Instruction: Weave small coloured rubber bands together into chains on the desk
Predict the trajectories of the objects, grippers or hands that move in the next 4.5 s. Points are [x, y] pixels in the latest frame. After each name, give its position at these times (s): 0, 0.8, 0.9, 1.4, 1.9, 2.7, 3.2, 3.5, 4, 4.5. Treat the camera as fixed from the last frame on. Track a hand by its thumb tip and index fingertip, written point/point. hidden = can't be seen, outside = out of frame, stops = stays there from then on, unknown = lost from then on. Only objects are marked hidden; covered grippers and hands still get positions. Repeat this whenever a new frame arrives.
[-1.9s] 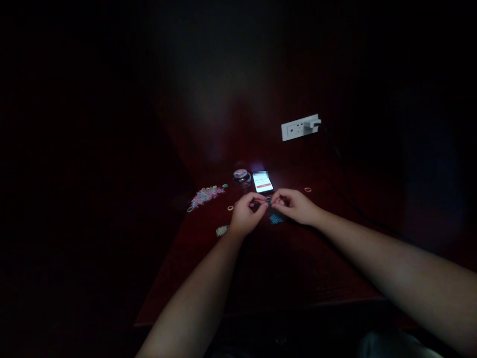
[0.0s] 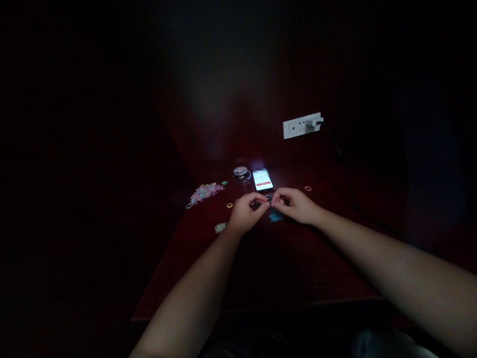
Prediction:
right hand: [272, 206]/[274, 207] [274, 204]/[275, 206] [275, 204]/[276, 206] [273, 206]/[273, 207] [278, 198]/[280, 199] [274, 206]/[274, 207] stops

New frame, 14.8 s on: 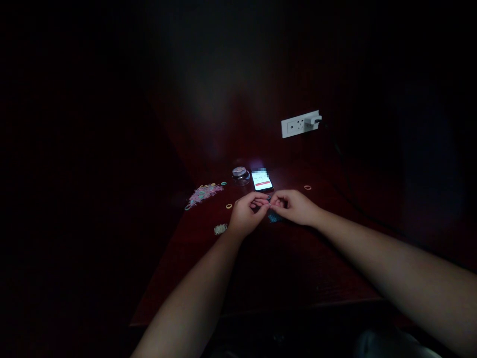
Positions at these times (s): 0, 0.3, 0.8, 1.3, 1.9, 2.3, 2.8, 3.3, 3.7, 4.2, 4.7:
small dark rubber band chain: [269, 205] [270, 205] [271, 205] [271, 205] [270, 205] [270, 204] [269, 203] [262, 204] [208, 225] [209, 227] hidden
left hand: [268, 205]/[269, 198] [268, 207]/[269, 198] [270, 208]/[271, 200] [269, 207]/[271, 200] [270, 207]/[270, 201] [269, 206]/[269, 200] [268, 206]/[265, 199] [260, 203]/[256, 200] [206, 225]/[202, 224] [207, 225]/[208, 225] [203, 216]/[200, 211]

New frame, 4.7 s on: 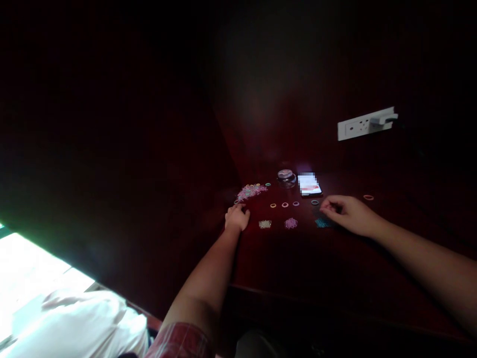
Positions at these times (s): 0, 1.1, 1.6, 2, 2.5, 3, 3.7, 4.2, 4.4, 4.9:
small pale blue rubber band: hidden hidden hidden [272, 198] [315, 203] [318, 204] [316, 204] [316, 203] [315, 202] [322, 205]
small pink rubber band: hidden hidden hidden hidden hidden hidden [319, 204] [344, 179] [363, 169] [328, 204]
left hand: [249, 211]/[246, 206] [249, 204]/[250, 203] [250, 204]/[250, 203] [272, 199]/[271, 196] [311, 206]/[313, 205] [313, 206]/[316, 204] [313, 207]/[316, 206] [311, 205]/[314, 204] [310, 204]/[313, 201] [315, 206]/[315, 200]
right hand: [320, 211]/[324, 215] [321, 210]/[324, 214] [321, 211]/[323, 214] [321, 209]/[318, 207] [318, 208]/[318, 206] [323, 204]/[324, 208] [321, 210]/[322, 208] [348, 181]/[351, 185] [362, 173]/[364, 179] [324, 206]/[323, 208]

